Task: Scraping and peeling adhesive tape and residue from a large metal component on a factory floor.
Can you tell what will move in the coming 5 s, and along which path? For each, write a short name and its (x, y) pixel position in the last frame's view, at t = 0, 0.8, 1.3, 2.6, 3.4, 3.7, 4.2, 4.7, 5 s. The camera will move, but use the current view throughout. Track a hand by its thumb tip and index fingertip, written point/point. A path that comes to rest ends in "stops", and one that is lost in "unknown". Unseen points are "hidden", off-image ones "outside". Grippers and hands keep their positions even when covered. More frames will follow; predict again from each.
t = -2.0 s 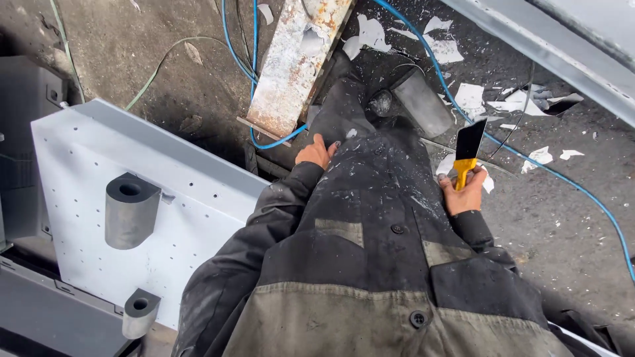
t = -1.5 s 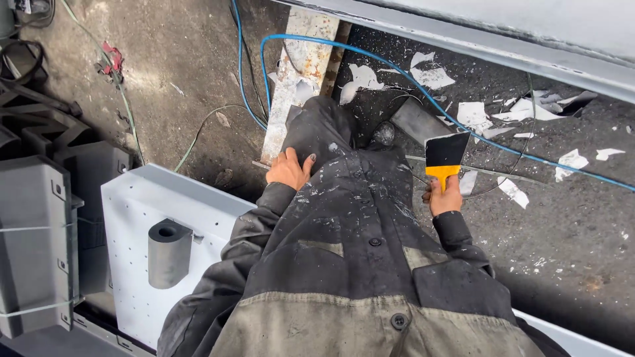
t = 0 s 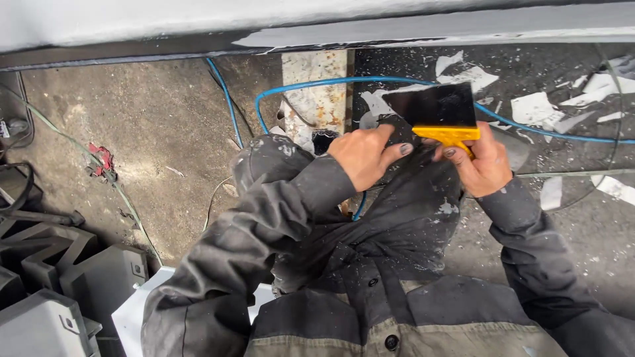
scraper with yellow handle and dark blade: (439, 119) (263, 97) (242, 68) (253, 69) (311, 68) (295, 57) (350, 50) (306, 53) (299, 50)
left hand: (404, 147)/(390, 132) (253, 120)/(242, 103) (231, 103)/(231, 92) (240, 94)/(242, 96) (295, 91)/(295, 91) (284, 85)/(285, 80) (342, 69)/(346, 54) (296, 78)/(302, 68) (294, 72)/(294, 74)
right hand: (445, 148)/(448, 129) (275, 98)/(272, 80) (251, 72)/(248, 55) (266, 72)/(266, 64) (329, 76)/(334, 76) (306, 54)/(307, 54) (374, 42)/(367, 35) (319, 49)/(320, 45) (314, 45)/(316, 30)

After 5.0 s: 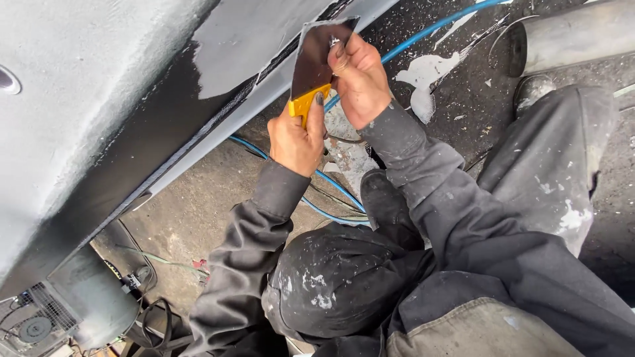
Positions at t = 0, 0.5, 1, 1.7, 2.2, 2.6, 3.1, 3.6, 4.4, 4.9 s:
scraper with yellow handle and dark blade: (315, 74) (391, 37) (268, 143) (282, 132) (270, 139) (292, 116) (285, 133) (287, 128) (273, 131) (308, 98)
left hand: (319, 104)/(320, 106) (375, 86)/(365, 101) (263, 169)/(265, 184) (278, 156)/(270, 179) (267, 164)/(261, 188) (283, 149)/(274, 171) (276, 163)/(273, 194) (280, 152)/(278, 181) (272, 159)/(265, 182) (306, 129)/(294, 154)
right hand: (332, 58)/(327, 40) (419, 31)/(422, 28) (300, 135)/(302, 131) (311, 117)/(312, 117) (292, 129)/(296, 128) (323, 105)/(320, 101) (312, 121)/(312, 122) (318, 110)/(320, 115) (303, 115)/(297, 113) (342, 77)/(332, 67)

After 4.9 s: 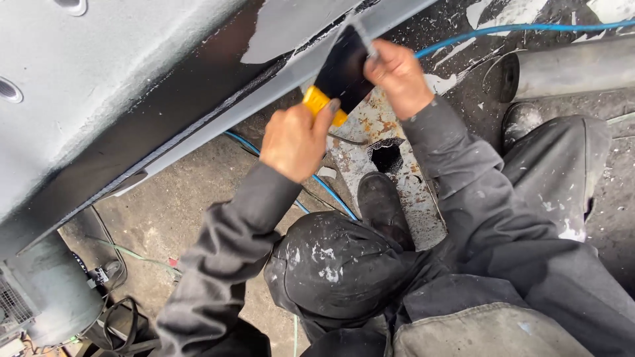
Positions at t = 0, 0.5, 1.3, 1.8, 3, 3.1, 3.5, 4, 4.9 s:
scraper with yellow handle and dark blade: (337, 79) (366, 66) (417, 33) (333, 78) outside (451, 3) (542, 3) (415, 70) (368, 72)
left hand: (335, 106)/(316, 132) (356, 99)/(356, 114) (408, 70)/(400, 87) (337, 106)/(339, 127) (433, 39)/(433, 9) (435, 40)/(433, 13) (349, 133)/(356, 121) (365, 97)/(362, 94) (343, 85)/(365, 88)
right hand: (371, 65)/(362, 54) (386, 38)/(372, 37) (443, 5)/outside (368, 100)/(341, 90) outside outside outside (420, 66)/(424, 32) (350, 55)/(358, 41)

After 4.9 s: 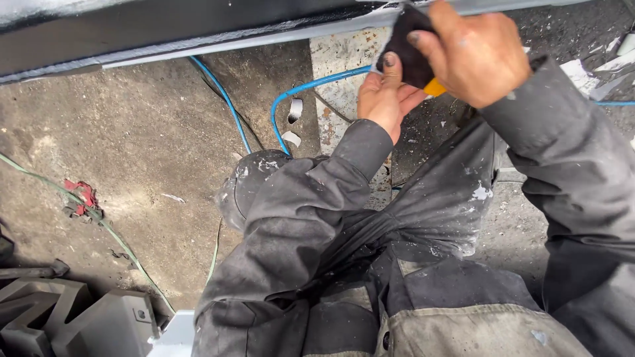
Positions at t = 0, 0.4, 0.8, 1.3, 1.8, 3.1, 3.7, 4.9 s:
scraper with yellow handle and dark blade: (419, 58) (456, 74) (445, 75) (430, 41) (530, 10) (536, 5) outside outside
left hand: (387, 59)/(398, 71) (402, 78)/(407, 77) (408, 68)/(404, 63) (340, 75)/(317, 54) (434, 113)/(429, 107) (467, 175)/(444, 171) (440, 173)/(422, 163) (438, 174)/(432, 175)
right hand: (417, 34)/(432, 22) (465, 107)/(483, 58) (440, 106)/(466, 79) (429, 60)/(451, 35) (544, 31)/outside (560, 16)/outside (587, 14)/outside (524, 3)/outside

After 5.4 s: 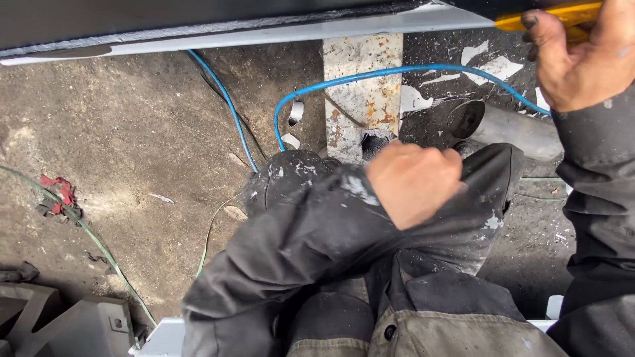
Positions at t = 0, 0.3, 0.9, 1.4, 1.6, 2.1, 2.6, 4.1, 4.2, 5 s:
scraper with yellow handle and dark blade: (541, 14) (514, 13) (447, 12) (375, 13) (344, 9) (290, 6) (281, 40) (58, 83) (101, 125) (426, 92)
strip of black and grey masking tape: hidden hidden (394, 8) (335, 32) (309, 27) (257, 36) (231, 86) (159, 217) (169, 231) hidden
left hand: (457, 182)/(431, 171) (374, 91)/(359, 100) (351, 70)/(349, 83) (303, 68)/(313, 59) (273, 61)/(300, 55) (254, 73)/(235, 72) (230, 113)/(221, 126) (189, 246)/(179, 248) (200, 238)/(193, 246) (266, 93)/(261, 83)

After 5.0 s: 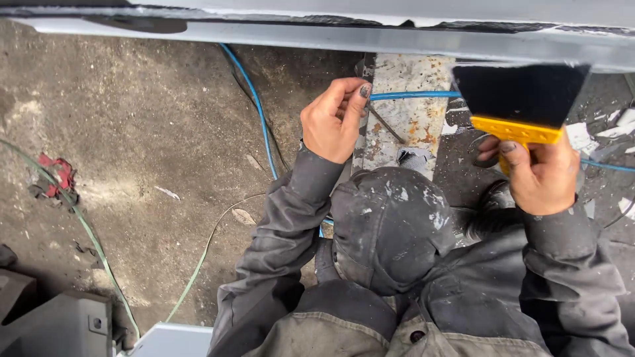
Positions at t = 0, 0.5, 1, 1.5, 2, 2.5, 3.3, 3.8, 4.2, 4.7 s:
scraper with yellow handle and dark blade: (518, 109) (475, 141) (471, 144) (473, 145) (464, 145) (486, 144) (493, 148) (516, 124) (516, 105) (523, 62)
left hand: (365, 89)/(360, 78) (401, 39)/(408, 20) (388, 43)/(416, 22) (391, 46)/(402, 35) (404, 55)/(406, 56) (410, 40)/(416, 32) (419, 26)/(425, 25) (415, 32)/(421, 29) (435, 57)/(421, 74) (408, 62)/(420, 87)
right hand: (504, 143)/(510, 124) (481, 170)/(478, 153) (474, 173)/(472, 158) (474, 174)/(474, 160) (466, 175)/(466, 161) (484, 174)/(485, 161) (491, 176)/(491, 164) (517, 154)/(517, 139) (525, 133)/(527, 110) (527, 94)/(533, 77)

